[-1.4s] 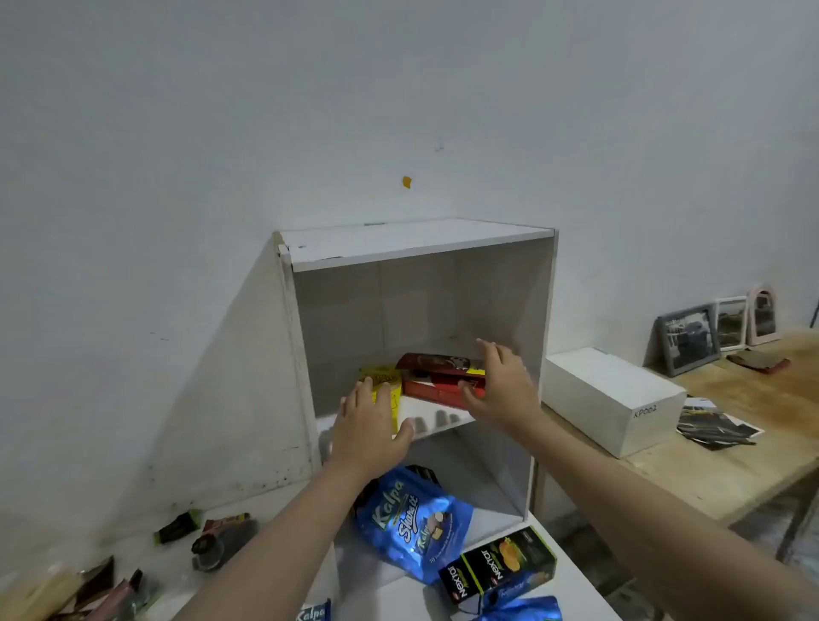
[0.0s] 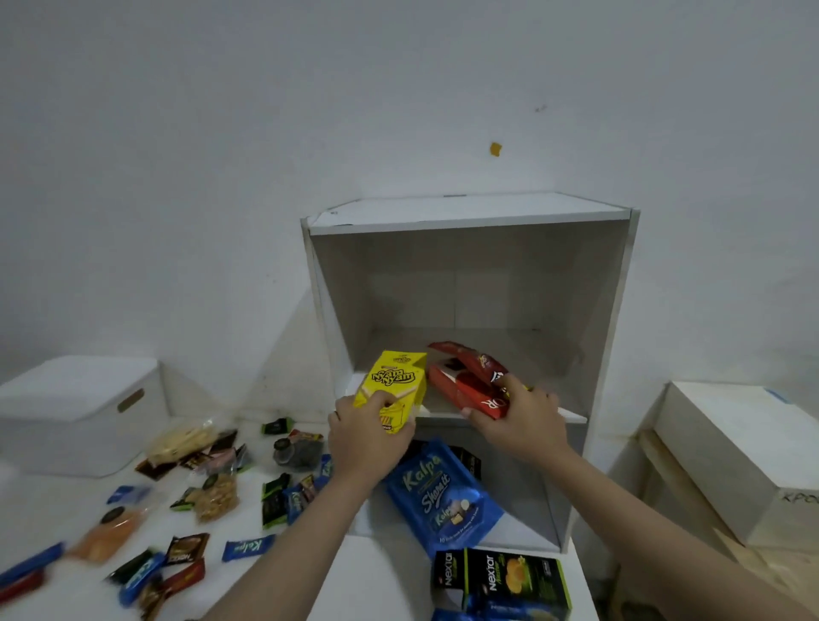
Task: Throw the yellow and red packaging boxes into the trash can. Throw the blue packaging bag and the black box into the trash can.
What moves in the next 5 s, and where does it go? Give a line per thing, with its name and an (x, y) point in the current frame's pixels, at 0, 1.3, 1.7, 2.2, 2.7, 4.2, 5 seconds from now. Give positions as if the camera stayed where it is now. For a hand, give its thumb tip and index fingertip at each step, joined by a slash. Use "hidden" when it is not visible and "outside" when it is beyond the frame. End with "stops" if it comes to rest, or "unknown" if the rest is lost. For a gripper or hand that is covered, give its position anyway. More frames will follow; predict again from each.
yellow snack box: (392, 388) hidden hidden outside outside hidden hidden
red snack box with red wrapper: (470, 380) outside outside outside outside hidden hidden

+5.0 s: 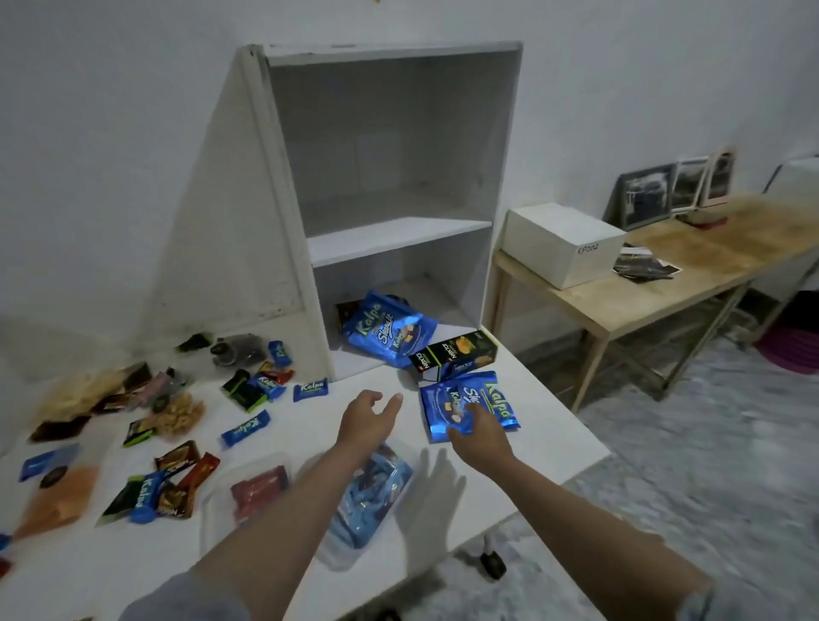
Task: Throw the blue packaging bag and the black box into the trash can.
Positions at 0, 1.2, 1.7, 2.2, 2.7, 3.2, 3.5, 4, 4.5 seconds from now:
blue Kalpa bag with brown box: (388, 328) (397, 342) (405, 356) (398, 368) (399, 370) (402, 372) (412, 357) (421, 360) (164, 591)
black Nextar box: (454, 356) (457, 362) (466, 350) (470, 421) (465, 423) (467, 419) (479, 404) (518, 392) (347, 532)
blue Kalpa bag: (467, 405) (467, 405) (467, 405) (467, 405) (455, 430) (451, 428) (455, 414) (484, 415) (303, 598)
left hand: (398, 395)/(383, 399) (394, 328)/(368, 306) (405, 346)/(381, 328) (396, 356)/(365, 340) (396, 361)/(364, 342) (397, 364)/(368, 349) (411, 348)/(385, 336) (423, 350)/(389, 344) (155, 569)/(99, 595)
right hand: (448, 429)/(464, 410) (451, 377)/(455, 348) (455, 360)/(480, 350) (452, 420)/(467, 401) (460, 432)/(475, 408) (458, 434)/(471, 413) (464, 416)/(476, 398) (495, 396)/(507, 379) (320, 549)/(330, 511)

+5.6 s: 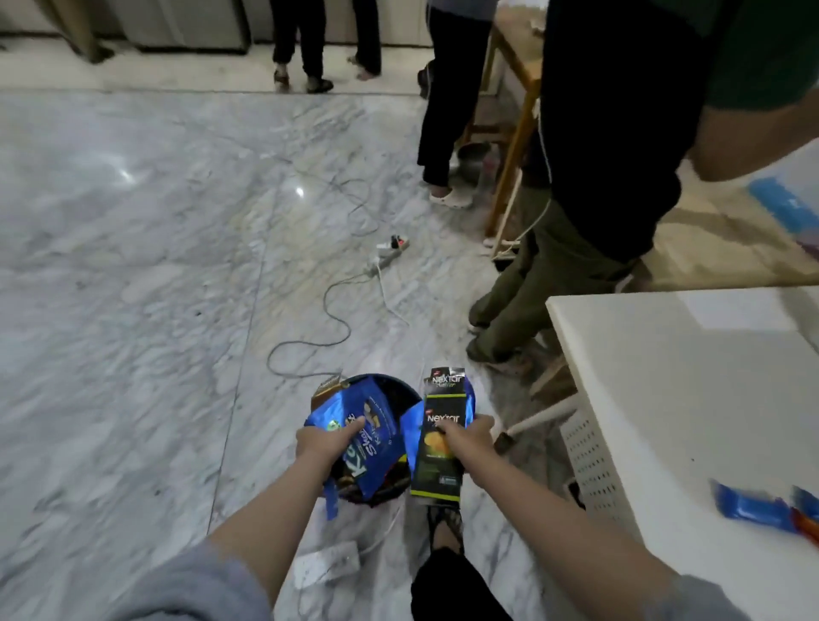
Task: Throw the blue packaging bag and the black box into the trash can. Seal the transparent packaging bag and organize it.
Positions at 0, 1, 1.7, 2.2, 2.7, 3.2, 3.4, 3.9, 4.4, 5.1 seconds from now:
blue Kalpa bag with brown box: (360, 433) (369, 424) (403, 430) hidden hidden hidden hidden hidden hidden hidden
black Nextar box: (440, 438) (385, 408) (415, 420) hidden hidden hidden hidden hidden hidden hidden
blue Kalpa bag: (413, 429) (398, 393) (428, 409) hidden hidden hidden hidden hidden hidden hidden
left hand: (366, 418)/(320, 432) (368, 407)/(342, 437) (434, 354)/(422, 384) (659, 379)/(627, 375) outside outside outside outside outside outside
right hand: (439, 423)/(461, 423) (393, 406)/(412, 399) (450, 360)/(468, 357) (684, 422)/(702, 417) outside outside outside outside outside outside

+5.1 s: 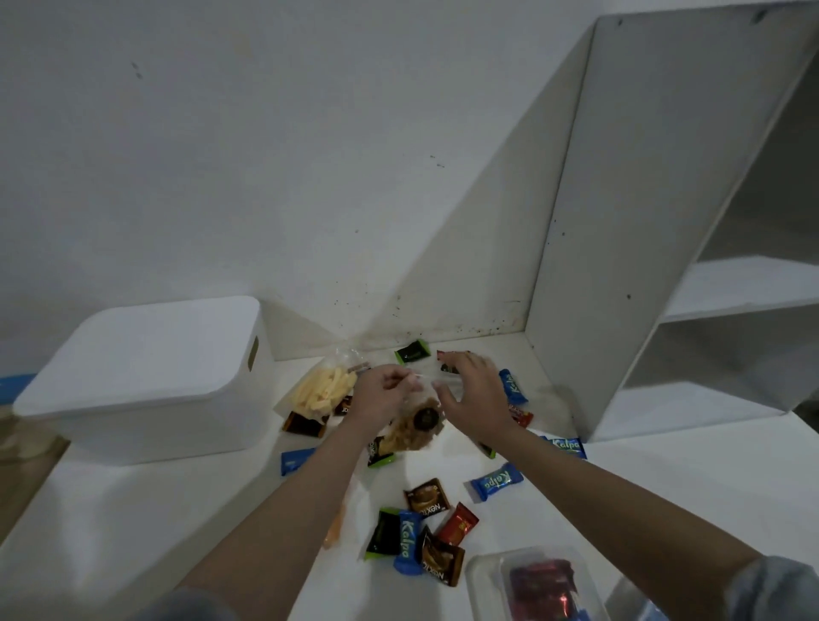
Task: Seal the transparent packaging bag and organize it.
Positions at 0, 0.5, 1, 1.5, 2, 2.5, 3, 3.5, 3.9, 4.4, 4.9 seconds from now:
clear bag of brown nuts: (417, 420) (436, 426) (448, 430) (445, 428) (431, 438) (436, 444) (435, 446) (433, 446) (430, 447) stops
left hand: (411, 379)/(414, 378) (432, 381)/(433, 385) (444, 381)/(445, 389) (439, 381)/(439, 384) (422, 384)/(425, 392) (418, 390)/(422, 395) (420, 395)/(421, 401) (420, 394)/(423, 399) (417, 396)/(419, 400) (413, 396)/(417, 401) (406, 394)/(413, 400)
right hand: (435, 380)/(440, 358) (442, 382)/(446, 384) (461, 387)/(460, 391) (446, 380)/(449, 380) (442, 386)/(445, 388) (442, 389)/(440, 393) (442, 394)/(437, 397) (440, 393)/(437, 396) (439, 395)/(434, 396) (432, 399)/(429, 398) (434, 396)/(436, 401)

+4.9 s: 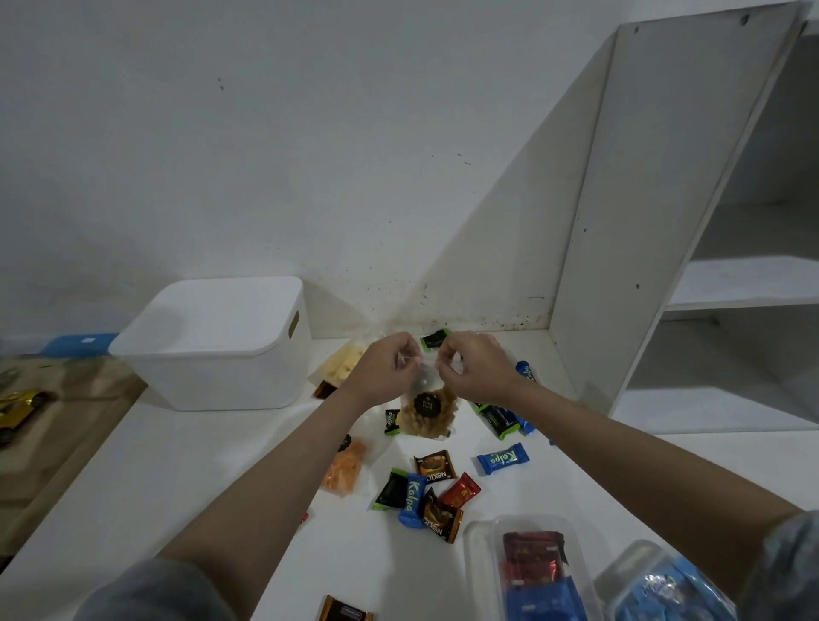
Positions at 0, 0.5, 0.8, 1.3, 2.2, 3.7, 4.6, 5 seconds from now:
clear bag of brown nuts: (427, 407) (436, 401) (436, 403) (442, 399) (442, 403) (443, 402) (446, 424) (444, 406)
left hand: (414, 357)/(418, 360) (422, 358)/(425, 360) (423, 362)/(426, 363) (427, 356)/(429, 358) (433, 356)/(431, 359) (432, 353)/(433, 356) (455, 387)/(445, 381) (443, 366)/(440, 368)
right hand: (437, 360)/(439, 365) (441, 356)/(439, 359) (440, 359)/(442, 362) (454, 357)/(458, 360) (452, 357)/(457, 361) (450, 350)/(452, 353) (443, 368)/(437, 380) (450, 361)/(442, 367)

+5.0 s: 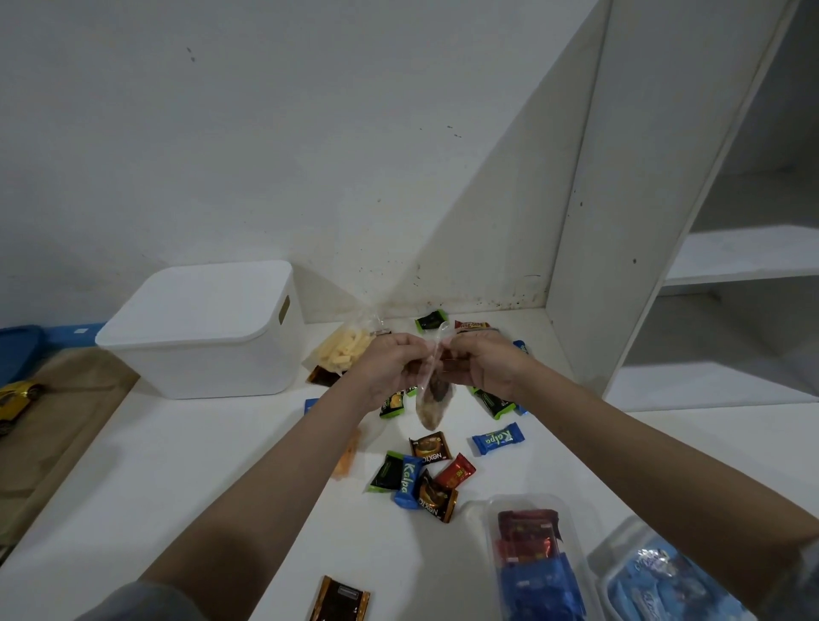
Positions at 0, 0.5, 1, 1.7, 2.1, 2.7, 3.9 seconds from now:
clear bag of brown nuts: (434, 391) (436, 398) (426, 417) (409, 566) (409, 566) (397, 552) (397, 552)
clear bag of orange snacks: (347, 455) (347, 455) (347, 455) (347, 455) (347, 455) (316, 425) (258, 413)
left hand: (434, 349)/(431, 352) (425, 352)/(426, 360) (408, 351)/(401, 364) (414, 544)/(375, 527) (409, 541)/(356, 510) (326, 427)/(305, 417) (326, 404)/(328, 406)
right hand: (441, 344)/(433, 350) (442, 359)/(435, 363) (430, 393)/(429, 393) (422, 536)/(421, 506) (418, 539)/(423, 497) (358, 435)/(372, 423) (362, 419)/(372, 388)

